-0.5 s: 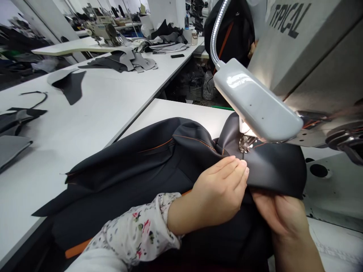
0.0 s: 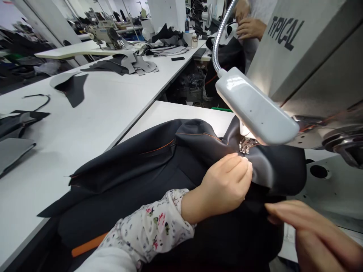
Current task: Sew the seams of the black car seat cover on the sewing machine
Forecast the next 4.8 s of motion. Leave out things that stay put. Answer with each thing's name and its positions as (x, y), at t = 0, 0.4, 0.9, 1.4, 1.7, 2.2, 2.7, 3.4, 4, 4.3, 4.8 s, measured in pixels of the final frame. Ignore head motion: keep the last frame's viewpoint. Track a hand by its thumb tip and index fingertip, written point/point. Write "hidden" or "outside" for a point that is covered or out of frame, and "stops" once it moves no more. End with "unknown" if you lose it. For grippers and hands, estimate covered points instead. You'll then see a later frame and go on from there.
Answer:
black car seat cover with orange stripe: (181, 178) (179, 178) (180, 175) (179, 176) (177, 181) (182, 185) (202, 169) (234, 170) (245, 170) (246, 173) (246, 173)
left hand: (247, 177)/(253, 166) (249, 187)/(253, 172) (250, 180)/(257, 169) (247, 177)/(255, 168) (250, 180)/(257, 166) (163, 241)/(175, 223) (96, 121)/(111, 117) (226, 150)/(222, 151) (229, 175)/(241, 161) (237, 175)/(245, 164) (239, 169)/(246, 166)
right hand: (289, 222)/(281, 206) (266, 176)/(250, 159) (268, 162)/(252, 151) (267, 165)/(251, 148) (266, 164)/(250, 147) (275, 175)/(268, 154) (278, 211)/(258, 197) (239, 166)/(245, 181) (266, 167)/(262, 158) (261, 174)/(248, 162) (261, 158)/(254, 154)

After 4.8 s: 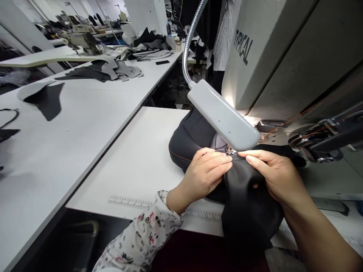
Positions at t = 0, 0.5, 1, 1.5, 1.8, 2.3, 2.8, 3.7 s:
black car seat cover with orange stripe: (234, 174) (235, 171) (237, 171) (234, 174) (258, 159) (233, 162) (222, 166) (216, 161)
blue thread snips: outside outside outside outside outside (358, 213) hidden hidden
left hand: (226, 171)/(233, 167) (226, 170)/(232, 162) (225, 163)/(233, 162) (218, 158)/(231, 166) (279, 191)/(258, 176) (271, 186)/(263, 158) (262, 181)/(259, 157) (260, 188)/(256, 183)
right hand: (247, 157)/(240, 154) (246, 155)/(239, 152) (247, 151)/(240, 149) (248, 155)/(240, 148) (271, 204)/(256, 191) (357, 218)/outside unknown

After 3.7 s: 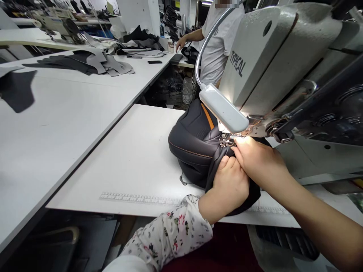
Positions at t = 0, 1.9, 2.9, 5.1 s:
black car seat cover with orange stripe: (210, 155) (230, 165) (227, 167) (220, 159)
right hand: (235, 148)/(239, 151) (260, 175)/(264, 156) (245, 165)/(238, 167) (252, 180)/(234, 182)

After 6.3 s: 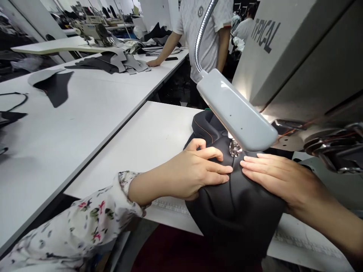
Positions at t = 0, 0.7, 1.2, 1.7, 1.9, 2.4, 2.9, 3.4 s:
black car seat cover with orange stripe: (235, 178) (234, 174) (235, 165) (235, 173) (238, 172) (236, 170) (231, 174) (228, 178)
left hand: (210, 181)/(228, 181) (216, 158)/(233, 165) (224, 194)/(249, 190) (214, 196)/(234, 191) (221, 193)/(224, 194) (214, 184)/(230, 191) (218, 170)/(222, 177) (224, 171)/(228, 177)
right hand: (266, 180)/(244, 173) (274, 166)/(263, 154) (279, 210)/(267, 215) (255, 202)/(240, 199) (246, 225)/(230, 199) (242, 209)/(231, 192) (240, 195)/(232, 181) (247, 181)/(234, 172)

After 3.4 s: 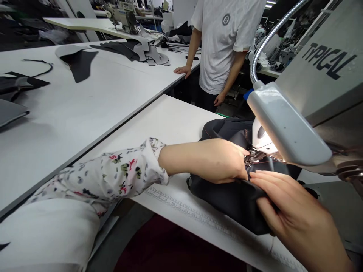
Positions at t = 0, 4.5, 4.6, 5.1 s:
black car seat cover with orange stripe: (241, 185) (234, 149) (233, 150) (230, 178)
left hand: (238, 177)/(240, 184) (251, 184)/(246, 182) (250, 184)/(249, 180) (237, 175)/(247, 179)
right hand: (261, 192)/(249, 180) (236, 207)/(237, 193) (239, 227)/(236, 212) (263, 190)/(249, 185)

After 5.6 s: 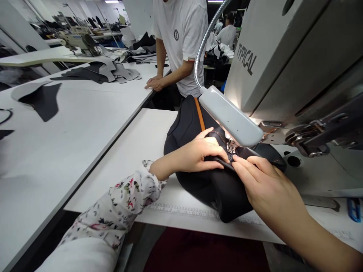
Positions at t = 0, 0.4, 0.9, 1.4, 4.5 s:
black car seat cover with orange stripe: (218, 172) (218, 175) (219, 176) (219, 150) (215, 157)
left hand: (222, 166)/(228, 164) (224, 169)/(228, 167) (224, 170)/(228, 168) (230, 171)/(234, 167) (274, 223)/(240, 169)
right hand: (251, 174)/(234, 165) (253, 171)/(234, 161) (250, 168)/(235, 158) (250, 162)/(235, 155) (250, 198)/(239, 174)

